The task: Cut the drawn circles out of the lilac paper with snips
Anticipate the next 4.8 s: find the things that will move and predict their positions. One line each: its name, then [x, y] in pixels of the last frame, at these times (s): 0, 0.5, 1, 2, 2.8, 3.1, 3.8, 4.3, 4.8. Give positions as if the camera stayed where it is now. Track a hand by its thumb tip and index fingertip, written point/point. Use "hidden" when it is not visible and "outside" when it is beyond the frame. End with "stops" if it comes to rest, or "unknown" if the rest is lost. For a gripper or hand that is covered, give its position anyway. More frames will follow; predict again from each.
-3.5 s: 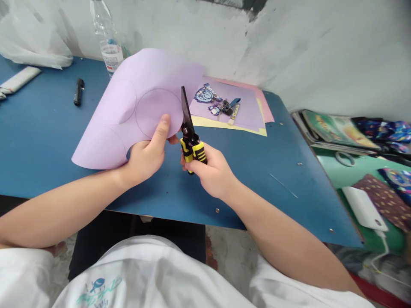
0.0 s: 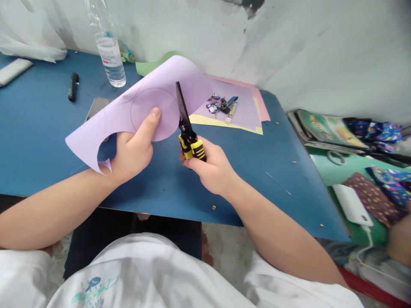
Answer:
lilac paper with drawn circles: [140, 103] [138, 102] [136, 102] [137, 98] [151, 83] [149, 81] [149, 94] stops
left hand: [160, 113]/[159, 104] [168, 108]/[159, 105] [165, 105]/[158, 107] [170, 108]/[155, 100] [155, 95]/[159, 92] [155, 95]/[155, 101] [167, 105]/[166, 104] [165, 102]/[161, 112] [163, 105]/[162, 99]
right hand: [185, 161]/[186, 158] [186, 162]/[188, 157] [190, 163]/[190, 158] [195, 162]/[195, 159] [195, 161]/[194, 159] [194, 162]/[193, 159] [191, 162]/[187, 156] [189, 161]/[189, 157] [190, 162]/[192, 158]

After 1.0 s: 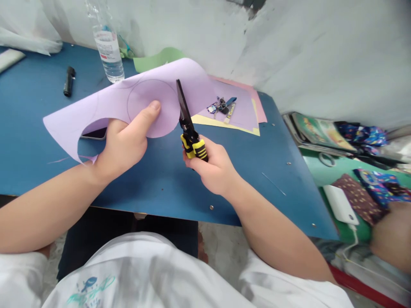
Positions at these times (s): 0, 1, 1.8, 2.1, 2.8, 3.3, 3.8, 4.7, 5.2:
lilac paper with drawn circles: [135, 98] [135, 94] [151, 79] [148, 77] [148, 90] [146, 91] [146, 91] [144, 89] [140, 88]
left hand: [165, 102]/[157, 104] [170, 105]/[154, 96] [154, 91]/[158, 89] [154, 92]/[154, 98] [166, 102]/[166, 102] [165, 99]/[161, 110] [163, 102]/[162, 96] [158, 105]/[160, 106] [159, 105]/[162, 98]

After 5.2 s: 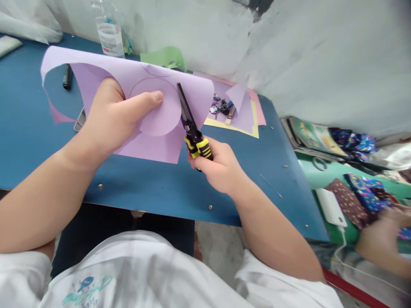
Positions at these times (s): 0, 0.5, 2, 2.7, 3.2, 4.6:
lilac paper with drawn circles: [145, 81] [155, 78] [165, 80] [164, 82] [170, 83] [169, 93]
left hand: [162, 100]/[166, 93] [162, 88]/[157, 96] [174, 110]/[158, 89] [173, 107]/[158, 94] [177, 105]/[158, 80] [174, 151]/[167, 69]
right hand: [195, 162]/[195, 159] [191, 161]/[192, 159] [187, 161]/[185, 157] stops

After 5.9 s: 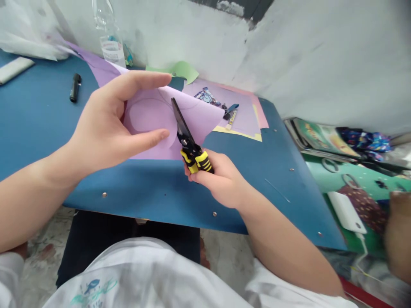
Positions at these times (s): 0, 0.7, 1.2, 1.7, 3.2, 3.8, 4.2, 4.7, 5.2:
lilac paper with drawn circles: [164, 104] [155, 110] [155, 107] [154, 108] [153, 118] [152, 119] stops
yellow and black snips: [190, 148] [186, 152] [186, 152] [186, 152] [188, 155] [188, 156] stops
left hand: [176, 146]/[181, 84] [162, 143]/[175, 88] [163, 144]/[172, 84] [161, 145]/[172, 88] [163, 158]/[167, 99] [167, 158]/[167, 101] [162, 165]/[169, 110] [158, 161]/[166, 108] [155, 164]/[168, 112]
right hand: [191, 176]/[190, 173] [185, 178]/[181, 175] [184, 178]/[181, 175] [185, 179]/[182, 176] [189, 180]/[187, 180] [188, 181]/[189, 180] [189, 181]/[191, 181] [189, 181]/[192, 182] [190, 182]/[194, 183]

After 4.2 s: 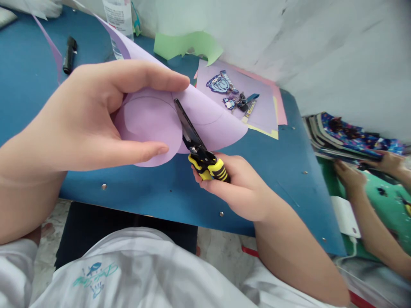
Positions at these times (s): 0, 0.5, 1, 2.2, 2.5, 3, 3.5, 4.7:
lilac paper with drawn circles: [166, 104] [166, 103] [164, 105] [159, 116] [157, 116] [158, 116] [166, 112] [164, 119]
yellow and black snips: [200, 154] [200, 153] [201, 155] [199, 160] [200, 160] [199, 160] [197, 162] [194, 159]
left hand: [175, 165]/[193, 89] [168, 158]/[187, 86] [164, 161]/[190, 91] [159, 143]/[183, 112] [168, 146]/[181, 111] [161, 148]/[180, 109] [160, 154]/[181, 100] [160, 158]/[190, 113]
right hand: [199, 181]/[200, 181] [200, 181]/[202, 182] [201, 182]/[204, 183] [205, 188]/[206, 187] [206, 188]/[205, 187] [205, 188]/[202, 187] [203, 196]/[200, 192] [193, 196]/[184, 183]

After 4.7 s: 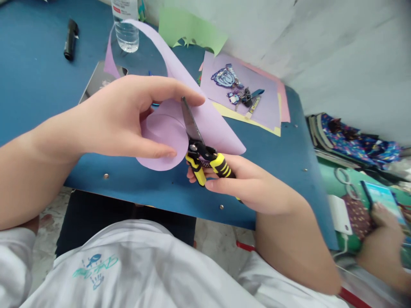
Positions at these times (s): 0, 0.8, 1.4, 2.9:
left hand: [171, 148]/[202, 104] [169, 151]/[203, 79] [168, 152]/[198, 82] [183, 162]/[198, 78]

